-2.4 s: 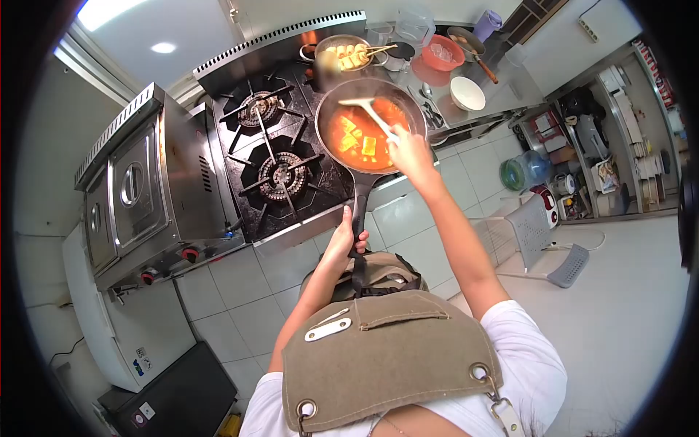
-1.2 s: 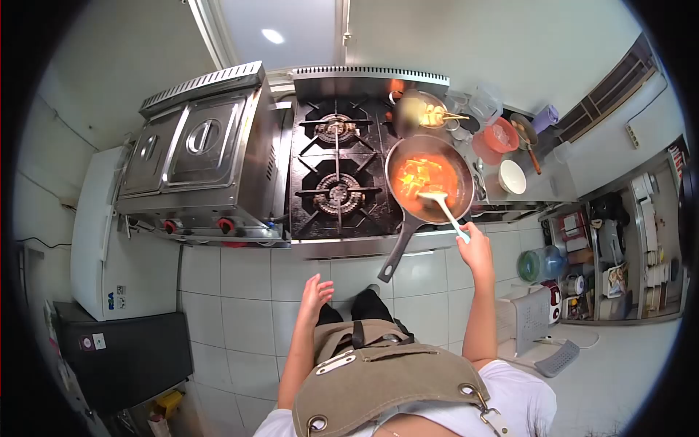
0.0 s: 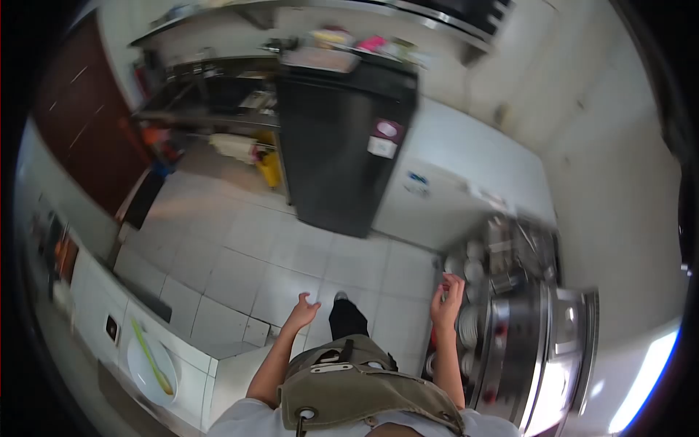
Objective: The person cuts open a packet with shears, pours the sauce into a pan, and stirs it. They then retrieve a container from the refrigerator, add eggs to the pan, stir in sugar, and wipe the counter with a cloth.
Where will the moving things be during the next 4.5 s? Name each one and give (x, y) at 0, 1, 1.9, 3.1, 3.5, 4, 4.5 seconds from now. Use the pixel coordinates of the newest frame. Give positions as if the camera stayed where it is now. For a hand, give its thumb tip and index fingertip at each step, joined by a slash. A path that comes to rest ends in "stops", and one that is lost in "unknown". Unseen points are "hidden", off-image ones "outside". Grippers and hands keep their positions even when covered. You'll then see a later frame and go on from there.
black refrigerator door: (341, 158) (365, 162) (416, 267) (369, 234) (365, 181) (354, 169) (354, 169)
steel food container: hidden hidden (359, 184) (253, 178) (238, 175) (299, 185) (427, 350)
clear lid with orange valve: hidden hidden hidden (254, 178) (239, 174) (300, 185) (430, 351)
left hand: (319, 303)/(306, 294) (238, 168)/(236, 168) (352, 176)/(353, 178) (237, 173)/(235, 167) (217, 177)/(215, 173) (275, 177)/(276, 172) (398, 317)/(406, 324)
right hand: (442, 286)/(444, 274) (303, 84)/(306, 81) (376, 212)/(392, 222) (284, 143)/(297, 137) (255, 129)/(271, 117) (267, 205)/(276, 199) (371, 364)/(379, 372)

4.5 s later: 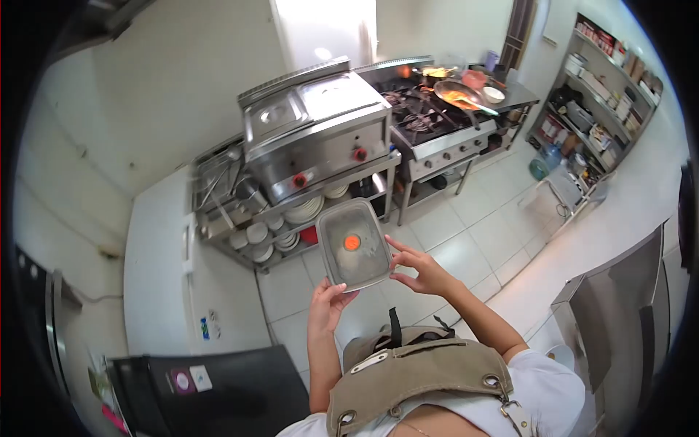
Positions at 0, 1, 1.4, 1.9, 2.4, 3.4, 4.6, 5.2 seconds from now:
steel food container: (354, 246) (440, 95) (458, 96) (460, 87) (463, 93) (463, 89) (440, 102) (452, 97)
clear lid with orange valve: (353, 243) (441, 94) (463, 76) (485, 71) (472, 86) (465, 73) (444, 90) (470, 64)
left hand: (341, 287)/(342, 276) (419, 95)/(434, 103) (446, 94)/(454, 98) (454, 84)/(461, 87) (455, 90)/(460, 92) (460, 86)/(457, 86) (437, 100)/(435, 99) (445, 96)/(445, 95)
right hand: (395, 281)/(397, 271) (464, 100)/(464, 96) (482, 79)/(481, 80) (499, 71)/(500, 73) (485, 83)/(485, 81) (477, 83)/(467, 79) (477, 90)/(475, 86) (483, 62)/(481, 63)

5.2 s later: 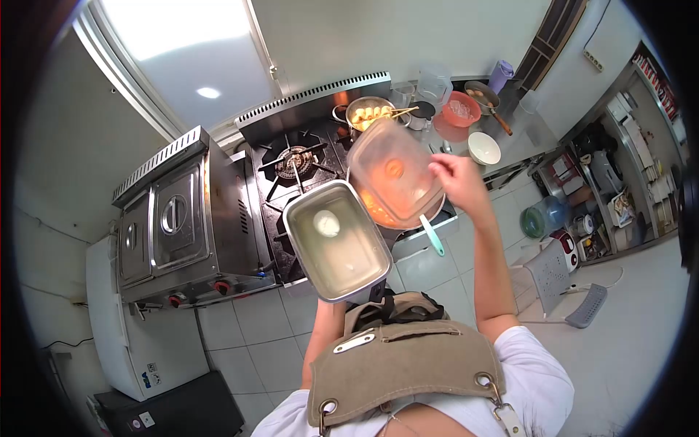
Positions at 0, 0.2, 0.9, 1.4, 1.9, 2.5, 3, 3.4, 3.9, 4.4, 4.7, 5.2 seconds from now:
black refrigerator door: (180, 410) (180, 410) (180, 410) (180, 410) (180, 410) (180, 410) (180, 410) outside outside (166, 414) (178, 397) (166, 407)
steel food container: (337, 241) (342, 240) (291, 277) (192, 427) outside hidden hidden hidden outside outside (172, 420) (168, 414)
clear lid with orange valve: (394, 169) (376, 180) (272, 287) outside hidden hidden hidden hidden outside outside (171, 420) (167, 413)
left hand: (314, 250)/(329, 230) (318, 243)/(335, 224) (300, 276)/(309, 254) (224, 390)/(219, 370) outside outside outside outside outside (199, 431)/(201, 425) (189, 414)/(193, 410) (189, 414)/(190, 412)
right hand: (434, 165)/(431, 163) (425, 182)/(419, 183) (342, 252)/(334, 234) (201, 401)/(177, 375) outside outside outside unknown

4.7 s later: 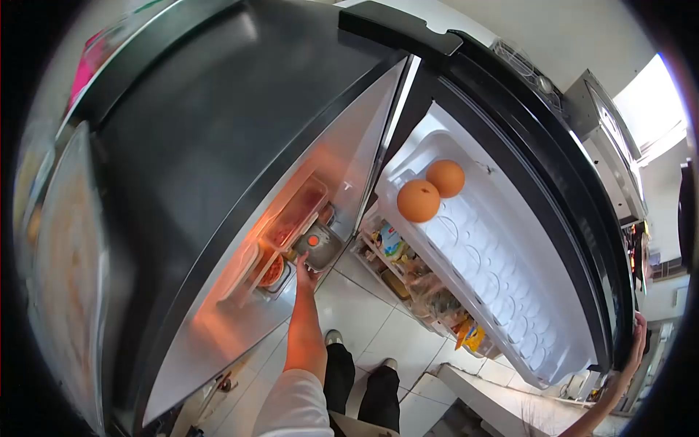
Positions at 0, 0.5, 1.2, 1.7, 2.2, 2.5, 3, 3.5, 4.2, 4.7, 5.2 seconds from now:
black refrigerator door: (508, 235) (495, 232) (491, 211) (487, 188) stops
steel food container: (317, 244) (325, 224) (307, 243) (307, 243) (307, 243) (307, 243) (308, 230) (312, 245) (307, 229) (310, 228) (313, 229)
clear lid with orange valve: (315, 240) (324, 222) (305, 240) (305, 240) (305, 240) (305, 240) (306, 228) (310, 243) (305, 228) (309, 227) (312, 226)
lidded steel tray of meat: (68, 273) (68, 273) (71, 279) (74, 378) outside (381, 336) (350, 279) (337, 266) (316, 230) stops
left hand: (306, 253)/(307, 251) (304, 253)/(298, 249) (87, 401)/(74, 384) unknown
right hand: (642, 324)/(635, 315) (642, 326)/(641, 313) (646, 312)/(656, 301) outside/(555, 403) outside/(411, 416) (420, 353)/(416, 343) (373, 298)/(374, 288) (350, 279)/(352, 269) (319, 226)/(325, 221) (322, 243)/(334, 229) (381, 281)/(385, 269)

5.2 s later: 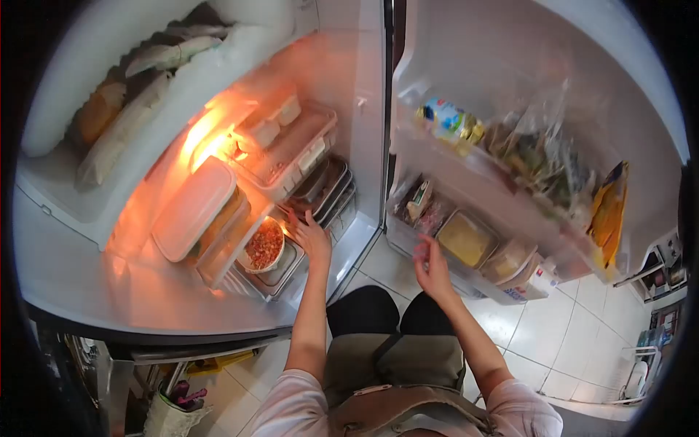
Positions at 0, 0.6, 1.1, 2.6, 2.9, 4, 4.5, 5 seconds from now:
black refrigerator door: (524, 158) (541, 167) (500, 194) (520, 198) stops
left hand: (327, 229)/(306, 212) (343, 391)/(298, 363) unknown
right hand: (417, 260)/(422, 238) (645, 321)/(635, 312) unknown

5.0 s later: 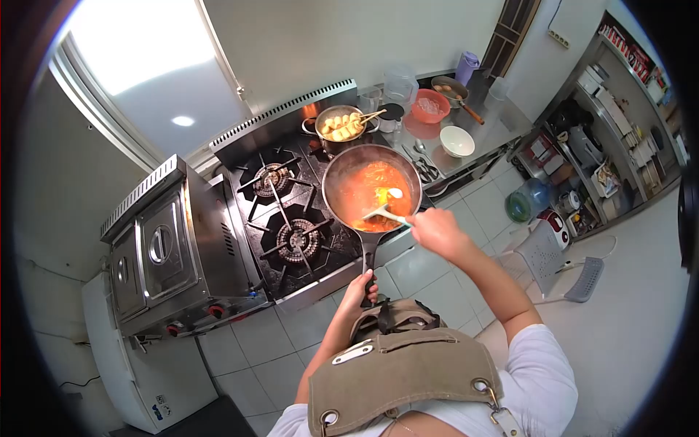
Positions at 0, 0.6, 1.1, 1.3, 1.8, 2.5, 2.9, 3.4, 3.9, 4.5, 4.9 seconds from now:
spatula with mint handle: (389, 215) (407, 207) (381, 182) (376, 188) (411, 209) (391, 191) (367, 199) (409, 218) (399, 207) (403, 214) (403, 214)
right hand: (417, 227)/(414, 225) (436, 220)/(431, 214) (401, 203)/(399, 194) (396, 208)/(393, 198) (444, 223)/(437, 215) (410, 213)/(407, 208) (384, 222)/(384, 215) (442, 236)/(436, 229) (418, 234)/(416, 225) (410, 122)/(408, 125) (377, 108)/(378, 110)

